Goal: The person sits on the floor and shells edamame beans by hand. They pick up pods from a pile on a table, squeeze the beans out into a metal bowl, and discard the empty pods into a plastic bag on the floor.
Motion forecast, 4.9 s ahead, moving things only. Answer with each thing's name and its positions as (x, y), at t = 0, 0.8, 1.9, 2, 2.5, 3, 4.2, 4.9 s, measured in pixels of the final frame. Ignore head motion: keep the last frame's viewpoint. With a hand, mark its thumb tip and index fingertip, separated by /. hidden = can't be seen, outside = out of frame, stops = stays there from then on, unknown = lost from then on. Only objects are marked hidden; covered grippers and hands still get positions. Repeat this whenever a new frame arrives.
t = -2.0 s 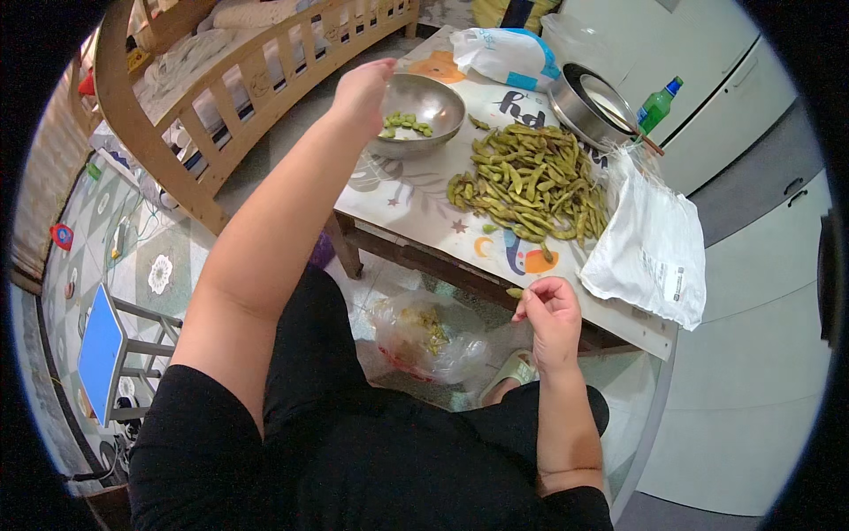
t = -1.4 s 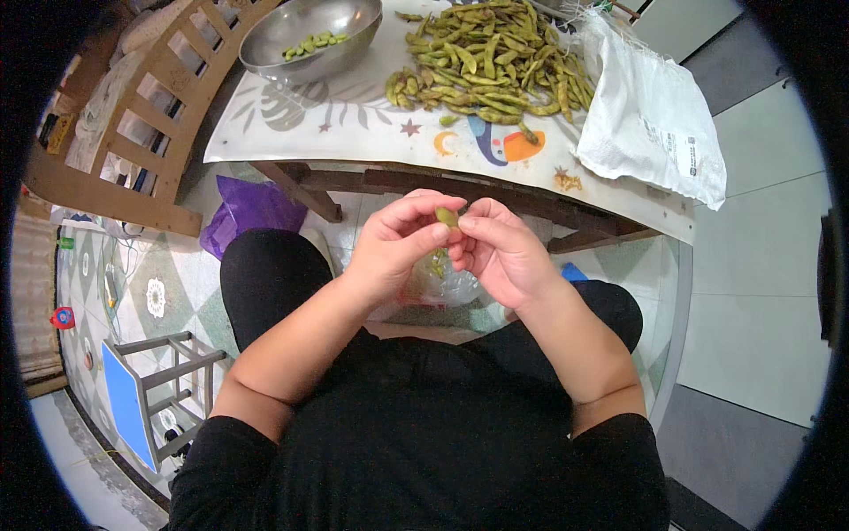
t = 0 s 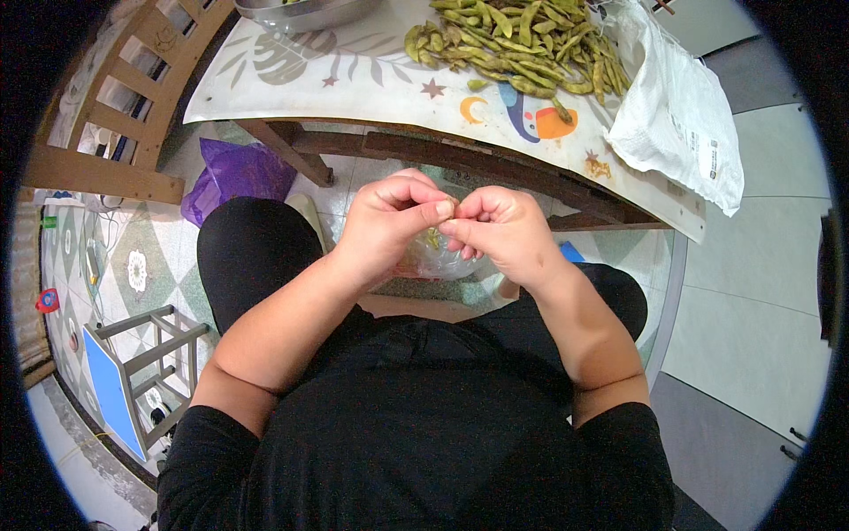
short green edamame pod: (452, 208) (451, 206) (461, 190) (462, 190) (450, 201) hidden hidden hidden
green edamame pod: hidden hidden hidden hidden hidden hidden (448, 213) (454, 229)
left hand: (445, 211)/(446, 209) (441, 208)/(446, 203) (447, 201)/(452, 185) (447, 204)/(452, 186) (402, 159)/(402, 152) (394, 162)/(404, 158) (442, 209)/(447, 193) (445, 208)/(447, 208)
right hand: (446, 223)/(452, 229) (449, 219)/(454, 221) (466, 195)/(465, 205) (468, 195)/(465, 204) (454, 215)/(462, 209) (489, 138)/(490, 130) (462, 204)/(454, 204) (460, 213)/(454, 220)

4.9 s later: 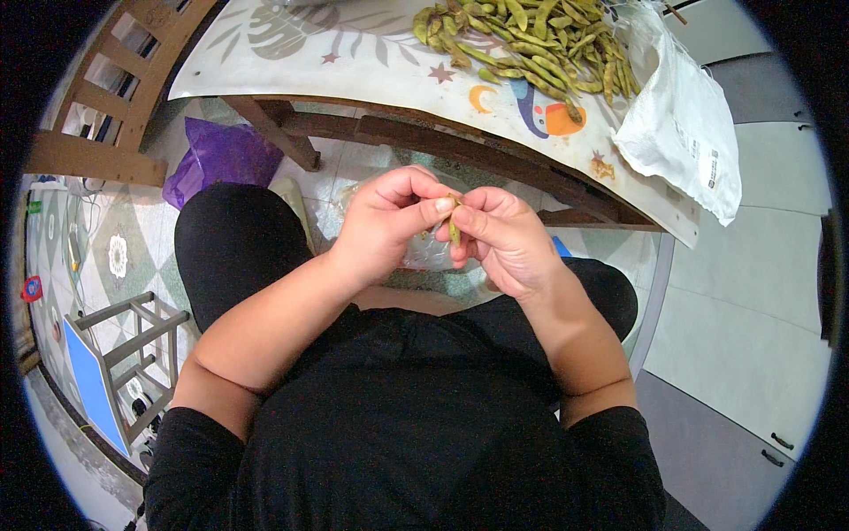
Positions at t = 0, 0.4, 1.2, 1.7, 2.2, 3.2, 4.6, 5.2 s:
green edamame pod: (455, 223) (451, 209) (453, 190) (454, 194) (458, 195) (468, 193) hidden hidden
left hand: (447, 201)/(449, 201) (434, 187)/(454, 188) (435, 184)/(444, 181) (442, 192)/(449, 190) (446, 201)/(452, 195) (448, 199)/(444, 190) (414, 170)/(428, 167) (416, 158)/(433, 158)
right hand: (462, 206)/(455, 213) (460, 196)/(460, 208) (458, 185)/(460, 185) (457, 191)/(459, 183) (456, 192)/(460, 179) (468, 191)/(466, 195) (485, 79)/(495, 70) (506, 85)/(506, 81)

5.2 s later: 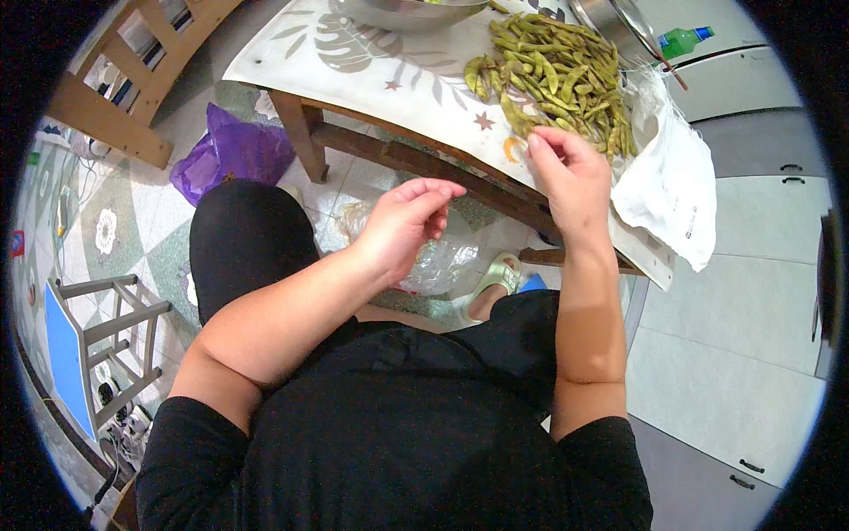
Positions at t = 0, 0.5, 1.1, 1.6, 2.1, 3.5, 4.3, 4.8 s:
slender green edamame pod: hidden (453, 200) (465, 220) (477, 229) (471, 240) (463, 223) hidden hidden
left hand: (446, 190)/(458, 192) (441, 181)/(443, 190) (457, 203)/(460, 208) (466, 214)/(471, 205) (467, 230)/(464, 221) (438, 194)/(447, 203) (425, 186)/(440, 187) (456, 197)/(461, 194)
right hand: (534, 141)/(533, 137) (492, 216)/(483, 215) (474, 231)/(475, 222) (494, 218)/(481, 216) (475, 233)/(467, 235) (464, 236)/(471, 227) (482, 99)/(499, 98) (533, 155)/(536, 161)

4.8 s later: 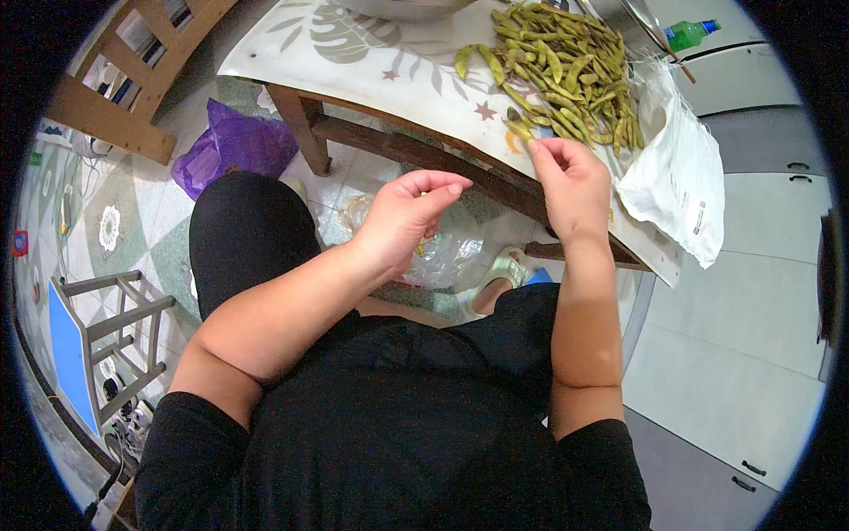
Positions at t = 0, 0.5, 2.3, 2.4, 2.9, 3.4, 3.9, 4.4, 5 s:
yellow-green edamame pod: (524, 133) (555, 152) (469, 209) (469, 209) (472, 208) (468, 203) hidden hidden hidden
dark-tipped edamame pod: hidden (537, 140) (537, 140) (537, 140) (537, 140) (537, 140) (537, 140) (525, 160) (508, 190)
handful of shelled edamame beans: (426, 207) (435, 204) hidden hidden hidden hidden (417, 203) (412, 194) (420, 201)
left hand: (459, 190)/(465, 186) (470, 205)/(476, 200) (459, 204)/(463, 210) (459, 204)/(464, 209) (457, 203)/(472, 207) (432, 194)/(445, 192) (421, 179)/(435, 182) (414, 170)/(426, 162) (466, 199)/(474, 189)
right hand: (538, 147)/(542, 153) (569, 168)/(565, 171) (480, 215)/(474, 222) (479, 214)/(474, 220) (480, 211)/(475, 217) (479, 216)/(486, 214) (550, 158)/(558, 152) (540, 166)/(548, 159) (523, 190)/(508, 198)

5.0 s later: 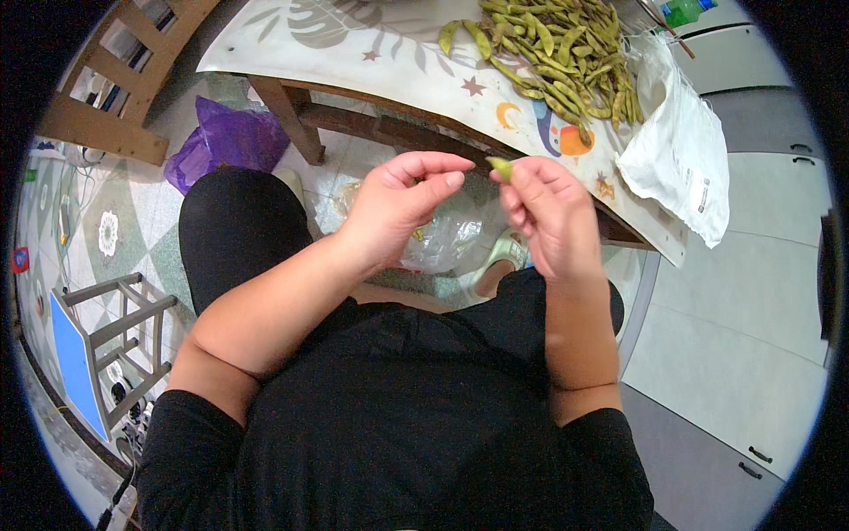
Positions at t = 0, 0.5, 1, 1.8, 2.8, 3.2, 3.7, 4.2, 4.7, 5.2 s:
dark-tipped edamame pod: (500, 167) (467, 192) (465, 200) (460, 196) (465, 191) (474, 198) (476, 208) (458, 211) hidden hidden
left hand: (457, 179)/(465, 168) (460, 197)/(461, 193) (460, 203)/(454, 205) (451, 199)/(453, 194) (460, 200)/(465, 182) (459, 202)/(466, 188) (464, 209)/(473, 196) (448, 176)/(459, 183) (438, 158)/(446, 181) (458, 186)/(454, 197)
right hand: (516, 166)/(502, 176) (476, 197)/(459, 203) (470, 207)/(458, 220) (459, 208)/(453, 201) (481, 184)/(457, 204) (487, 186)/(471, 211) (488, 196)/(472, 219) (462, 213)/(471, 219) (464, 211)/(473, 204) (466, 210)/(475, 206)

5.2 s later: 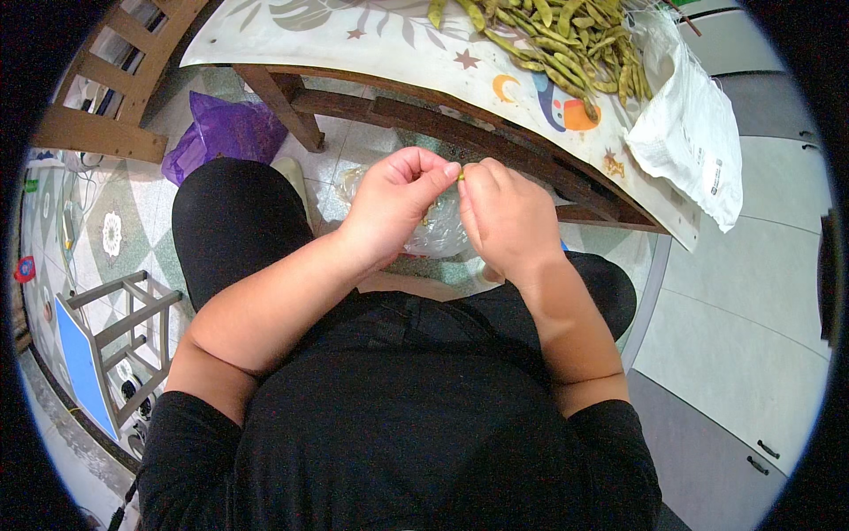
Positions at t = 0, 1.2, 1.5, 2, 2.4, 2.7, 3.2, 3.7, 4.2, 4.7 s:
curved green edamame pod: (435, 12) (435, 12) (435, 12) (435, 12) (436, 9) (478, 89) (467, 170) (464, 188) (470, 189) (467, 165)
left hand: (454, 166)/(450, 177) (368, 31)/(392, 28) unknown
right hand: (465, 191)/(474, 186) (473, 185)/(476, 179) (466, 199)/(466, 174) (461, 208)/(460, 190) (452, 209)/(452, 195) (491, 175)/(481, 160) (488, 163)/(473, 165) (478, 187)/(466, 195) (479, 182)/(474, 199) (470, 164)/(467, 176)

